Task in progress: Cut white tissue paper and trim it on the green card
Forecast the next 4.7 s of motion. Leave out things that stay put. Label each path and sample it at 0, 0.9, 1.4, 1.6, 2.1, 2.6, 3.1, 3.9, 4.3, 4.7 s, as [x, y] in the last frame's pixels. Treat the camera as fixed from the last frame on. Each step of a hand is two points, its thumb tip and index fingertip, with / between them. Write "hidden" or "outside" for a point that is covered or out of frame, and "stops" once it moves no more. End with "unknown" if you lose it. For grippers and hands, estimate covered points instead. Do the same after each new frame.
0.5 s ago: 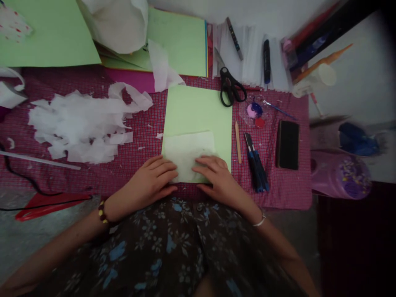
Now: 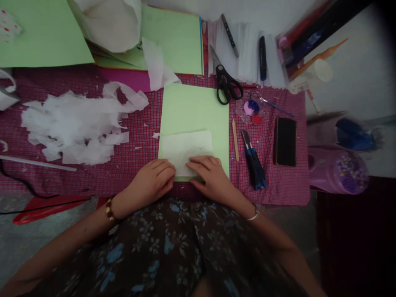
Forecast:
blue utility knife: [254, 161] [254, 161] [254, 161] [254, 161] [254, 161] [254, 161] [254, 161] [254, 158] [242, 160] [228, 165]
left hand: [174, 177]/[175, 178] [165, 170]/[165, 173] [167, 163]/[159, 171] [167, 163]/[159, 171] [168, 166]/[165, 164] [192, 194]/[199, 178] [187, 193]/[195, 177] [203, 164]/[201, 160] [204, 164]/[198, 167] [205, 163]/[200, 167]
right hand: [193, 178]/[186, 166] [209, 168]/[207, 170] [210, 166]/[213, 172] [210, 166]/[214, 173] [211, 167]/[213, 169] [213, 167]/[213, 161] [206, 183]/[194, 175] [250, 165]/[257, 150] [250, 170]/[248, 154] [240, 170]/[231, 160]

